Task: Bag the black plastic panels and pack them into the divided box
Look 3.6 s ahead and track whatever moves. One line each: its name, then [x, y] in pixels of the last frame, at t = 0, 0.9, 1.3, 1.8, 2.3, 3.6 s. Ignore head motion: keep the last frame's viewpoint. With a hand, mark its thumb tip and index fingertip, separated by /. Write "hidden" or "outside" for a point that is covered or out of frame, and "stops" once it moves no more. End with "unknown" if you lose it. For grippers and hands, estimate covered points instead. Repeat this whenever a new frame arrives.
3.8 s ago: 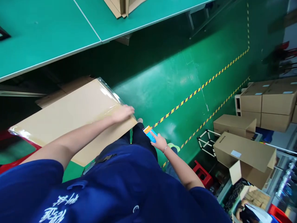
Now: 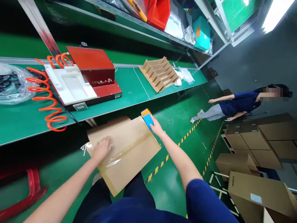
taped cardboard box: [124, 152] [127, 141] [135, 143] [135, 144] [131, 147] [127, 155]
blue and orange tape dispenser: [148, 119] [137, 90] stops
left hand: [110, 145]/[110, 138] [137, 139]/[132, 134] [139, 132]/[134, 127] [140, 119]/[138, 118] unknown
right hand: [153, 125]/[152, 116] [146, 132]/[146, 129] [160, 133]/[158, 132] [157, 147]/[155, 146] [158, 140]/[155, 141] [92, 146]/[87, 140]

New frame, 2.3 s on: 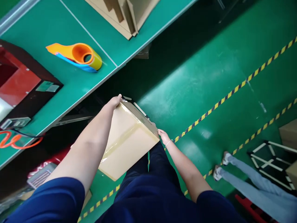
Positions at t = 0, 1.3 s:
taped cardboard box: [124, 138] [93, 172]
right hand: [156, 127]/[155, 127] [71, 151]/[70, 143]

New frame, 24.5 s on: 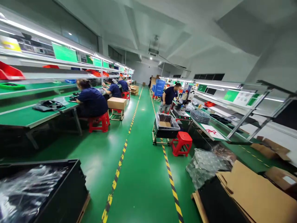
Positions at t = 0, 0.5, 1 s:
black smartphone: hidden [152, 127] [139, 103]

